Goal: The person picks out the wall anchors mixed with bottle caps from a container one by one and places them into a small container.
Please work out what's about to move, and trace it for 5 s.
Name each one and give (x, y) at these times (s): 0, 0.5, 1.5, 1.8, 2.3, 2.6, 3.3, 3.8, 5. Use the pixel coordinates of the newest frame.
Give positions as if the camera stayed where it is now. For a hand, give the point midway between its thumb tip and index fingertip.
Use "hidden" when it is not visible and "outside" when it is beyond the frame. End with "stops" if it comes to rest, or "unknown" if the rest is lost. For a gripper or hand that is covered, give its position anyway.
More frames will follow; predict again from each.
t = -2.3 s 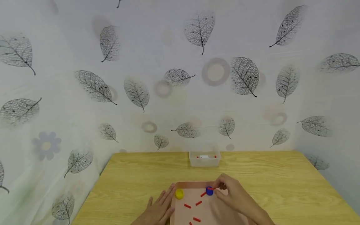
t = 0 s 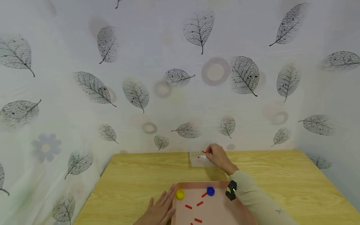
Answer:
red wall anchor: (204, 195) (204, 195) (204, 195) (204, 195) (204, 195) (204, 195) (204, 195) (205, 193) (217, 159)
right hand: (207, 154) (207, 153) (208, 165) (207, 173) (206, 187) (204, 191) (204, 195) (205, 195) (217, 161)

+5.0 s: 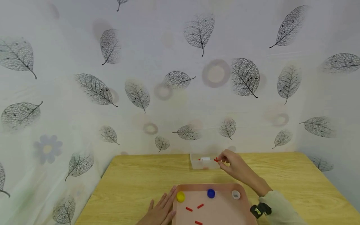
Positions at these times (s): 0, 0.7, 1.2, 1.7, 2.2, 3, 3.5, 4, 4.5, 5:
red wall anchor: (217, 161) (212, 153) (209, 155) hidden hidden hidden hidden hidden hidden hidden
right hand: (218, 163) (213, 154) (210, 156) (211, 156) (215, 163) (212, 194) (204, 210) (201, 220) outside (202, 224)

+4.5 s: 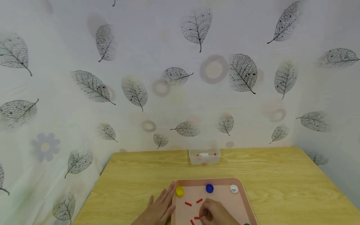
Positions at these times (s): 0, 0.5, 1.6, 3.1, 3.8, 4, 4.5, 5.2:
red wall anchor: (197, 218) (198, 218) (209, 186) (207, 148) (206, 145) (206, 146) (206, 147) hidden
right hand: (200, 219) (201, 219) (211, 189) (210, 149) (209, 147) (209, 147) (208, 149) (209, 150)

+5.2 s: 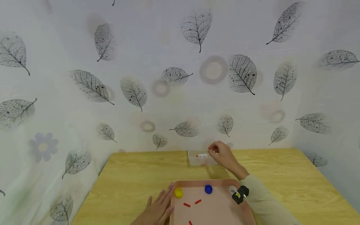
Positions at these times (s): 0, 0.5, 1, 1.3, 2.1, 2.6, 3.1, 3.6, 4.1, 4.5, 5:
red wall anchor: (198, 201) (198, 201) (198, 201) (198, 201) (198, 201) (198, 201) (198, 202) (197, 200) (203, 190) (208, 177) (210, 163)
right hand: (209, 151) (210, 159) (211, 171) (207, 180) (200, 194) (201, 201) (202, 204) (201, 202) (205, 192) (211, 180) (213, 165)

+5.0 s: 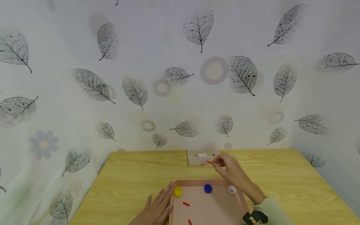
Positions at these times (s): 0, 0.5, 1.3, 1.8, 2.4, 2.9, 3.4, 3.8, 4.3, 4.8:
red wall anchor: (210, 162) (208, 151) (206, 146) (204, 147) hidden hidden hidden hidden hidden hidden
right hand: (213, 165) (210, 153) (208, 148) (207, 148) (206, 150) (209, 149) (212, 156) (215, 164) (216, 179) (208, 197)

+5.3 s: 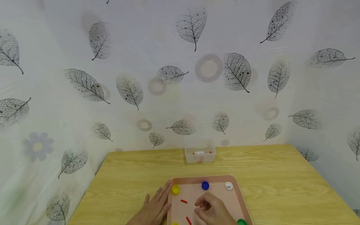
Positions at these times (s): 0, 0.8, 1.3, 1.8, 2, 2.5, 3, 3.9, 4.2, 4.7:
red wall anchor: (188, 221) (188, 221) (187, 221) (188, 217) (190, 214) (194, 201) (199, 185) (200, 161) (201, 155) (200, 149)
right hand: (195, 208) (190, 221) (191, 222) (191, 218) (193, 216) (198, 204) (202, 188) (203, 163) (203, 157) (203, 151)

